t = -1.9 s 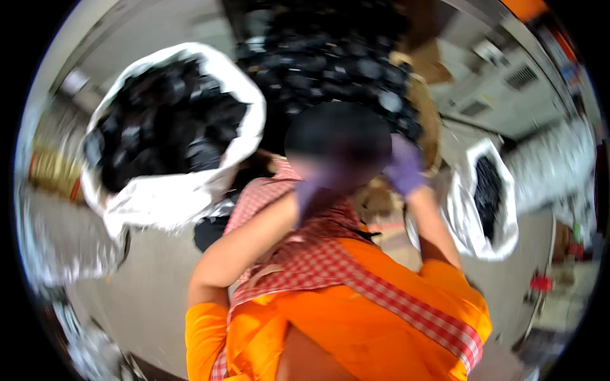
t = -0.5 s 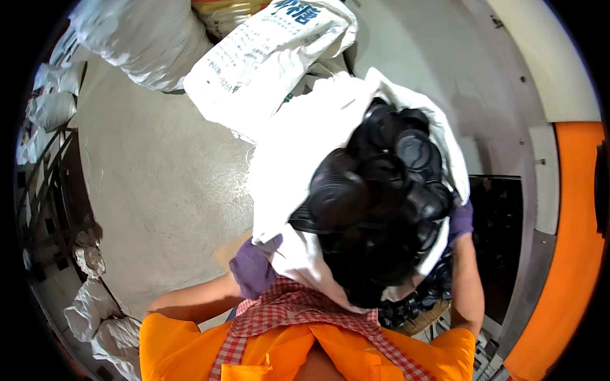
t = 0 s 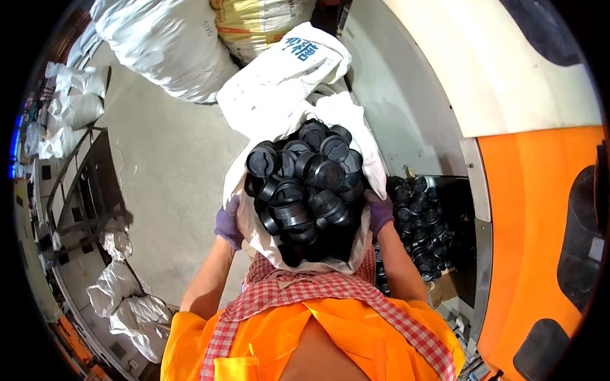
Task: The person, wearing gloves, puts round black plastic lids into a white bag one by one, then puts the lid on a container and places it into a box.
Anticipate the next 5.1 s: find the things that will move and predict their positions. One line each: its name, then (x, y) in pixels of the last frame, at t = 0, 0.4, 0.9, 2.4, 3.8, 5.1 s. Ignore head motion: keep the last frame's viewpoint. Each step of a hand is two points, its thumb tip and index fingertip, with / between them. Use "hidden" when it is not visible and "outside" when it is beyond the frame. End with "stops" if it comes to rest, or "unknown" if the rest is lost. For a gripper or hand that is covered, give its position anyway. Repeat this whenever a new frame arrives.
white woven sack full of black lids: (305, 186) (240, 182) (90, 191) (132, 123) (194, 170) (194, 170)
left hand: (235, 197)/(245, 191) (174, 183)/(188, 175) (76, 240)/(83, 219) (133, 193)/(142, 191) (174, 195)/(180, 201) (236, 263)/(240, 263)
right hand: (371, 190)/(373, 185) (348, 181)/(346, 174) (192, 128)/(187, 115) (145, 78)/(149, 70) (296, 152)/(302, 155) (293, 227)/(301, 220)

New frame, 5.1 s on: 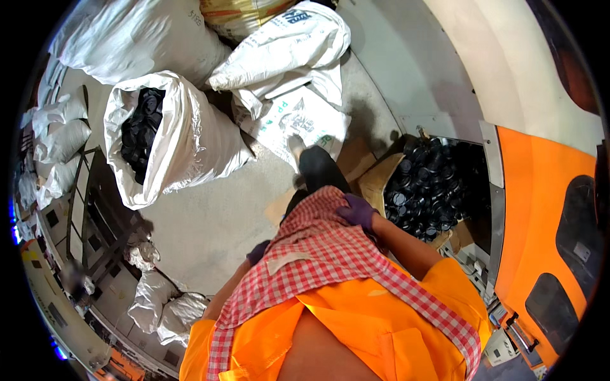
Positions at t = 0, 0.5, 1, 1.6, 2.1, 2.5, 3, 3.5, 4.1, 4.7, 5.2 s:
white woven sack with green print: (300, 124) (300, 124) (300, 124) (298, 131) (306, 135) (317, 124) (314, 130) (313, 142) (308, 153) (322, 132) (322, 144)
left hand: (272, 246)/(275, 243) (289, 270)/(283, 268) (297, 275)/(280, 266) (294, 272)/(286, 269) (277, 259)/(267, 253) (327, 193)/(312, 178) (310, 193)/(311, 181) (300, 201)/(299, 191) (288, 207)/(286, 195) (280, 165)/(273, 160) (312, 176)/(303, 160)
right hand: (335, 210)/(338, 200) (373, 245)/(371, 241) (352, 166)/(355, 162) (332, 143)/(333, 142) (339, 142)/(339, 132) (332, 152)/(334, 141) (350, 172)/(353, 161) (354, 169)/(360, 158) (328, 202)/(331, 185) (353, 176)/(354, 167) (328, 172)/(331, 156)

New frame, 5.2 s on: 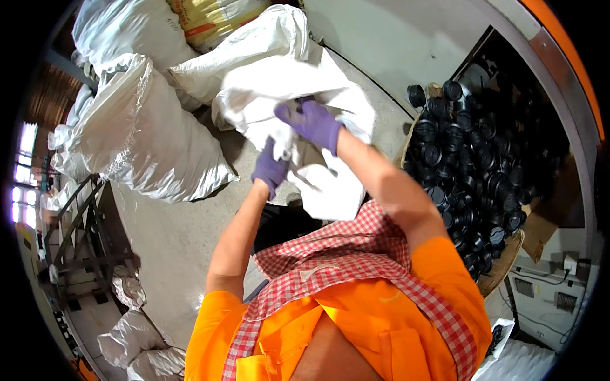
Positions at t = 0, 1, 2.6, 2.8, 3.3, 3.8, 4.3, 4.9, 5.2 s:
white woven sack with green print: (300, 129) (345, 122) (348, 126) (348, 126) (348, 126) (348, 126) (348, 126) (326, 144) (335, 128)
pair of round black plastic lids: hidden hidden hidden (452, 220) (445, 232) (424, 203) (403, 157) (354, 137) (354, 137)
left hand: (281, 157)/(266, 137) (299, 164)/(291, 151) (338, 181)/(333, 168) (414, 216)/(412, 179) (434, 226)/(442, 212) (424, 221)/(436, 207) (398, 156)/(396, 141) (346, 175)/(340, 167) (326, 173)/(326, 162)
right hand: (279, 115)/(283, 95) (358, 156)/(360, 147) (475, 211)/(482, 210) (487, 208)/(495, 199) (465, 269)/(471, 229) (452, 262)/(442, 260) (443, 184)/(449, 176) (425, 185)/(433, 174) (393, 156)/(394, 149)

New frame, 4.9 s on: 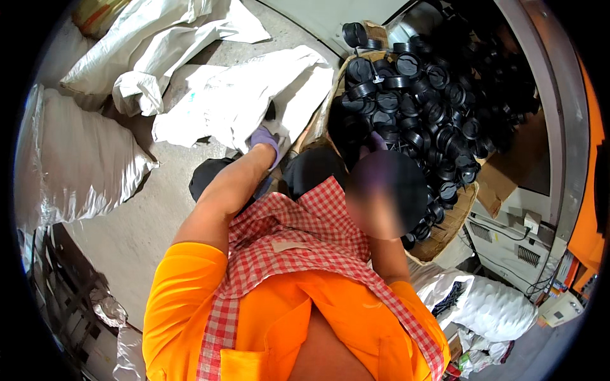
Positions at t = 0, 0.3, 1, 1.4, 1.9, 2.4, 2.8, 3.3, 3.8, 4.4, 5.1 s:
white woven sack with green print: (248, 103) (254, 87) (278, 80) (288, 79) (288, 79) (288, 79) (288, 79) (288, 79) (288, 79) (273, 86) (268, 66)
pair of round black plastic lids: hidden hidden hidden hidden (364, 133) (339, 165) (323, 200) (330, 150) (292, 90) hidden hidden
left hand: (272, 136)/(266, 127) (246, 143)/(245, 129) (256, 157)/(264, 154) (288, 161)/(299, 140) (340, 150)/(338, 111) (337, 166)/(345, 145) (312, 197)/(340, 178) (321, 148)/(328, 115) (311, 128)/(279, 96) (313, 131)/(314, 111) (208, 94)/(212, 60)
right hand: (365, 148)/(375, 134) (324, 119)/(326, 108) (357, 74)/(356, 72) (378, 151)/(384, 140) (375, 129)/(376, 119) (354, 192)/(365, 156) (333, 211)/(338, 203) (373, 117)/(368, 104) (353, 88)/(351, 61) (362, 53)/(369, 42) (289, 83)/(285, 81)

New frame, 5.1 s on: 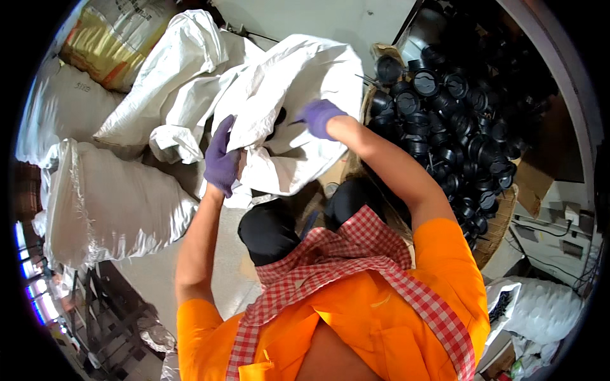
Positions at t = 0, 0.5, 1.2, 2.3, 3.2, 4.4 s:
white woven sack with green print: (286, 114) (291, 123) stops
pair of round black plastic lids: (388, 70) (388, 70) (384, 97) (360, 219) hidden hidden
pair of round black plastic lids: hidden hidden hidden hidden (382, 146) (320, 147)
left hand: (236, 150)/(232, 118) (243, 161)/(233, 134) (332, 173)/(323, 143) (339, 213)/(354, 193) (367, 181)/(351, 145) (329, 164)/(329, 120)
right hand: (312, 123)/(308, 120) (323, 150)/(325, 148) (399, 90)/(398, 79) (411, 211)/(402, 227) (398, 156)/(398, 148) (399, 117)/(400, 110)

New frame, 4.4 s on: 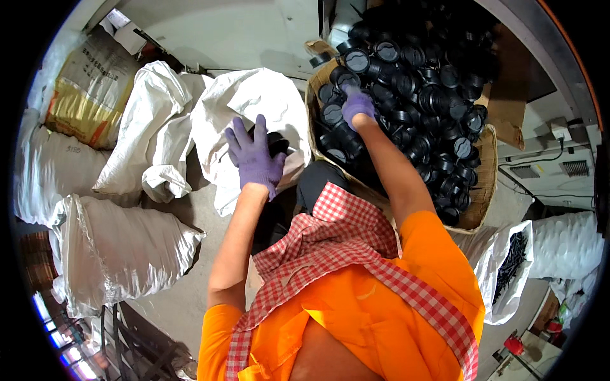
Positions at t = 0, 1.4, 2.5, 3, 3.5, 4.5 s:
pair of round black plastic lids: (349, 84) (330, 190) hidden hidden hidden hidden
pair of round black plastic lids: hidden hidden (333, 167) (331, 186) (326, 181) hidden
left hand: (284, 156)/(269, 118) (321, 200)/(325, 165) (320, 166)/(321, 142) (326, 187)/(331, 166) (324, 195)/(327, 165) (337, 162)/(337, 147)
right hand: (345, 99)/(346, 93) (341, 174)/(340, 177) (375, 163)/(373, 149) (357, 195)/(349, 185) (327, 160)/(323, 156) (361, 172)/(360, 162)

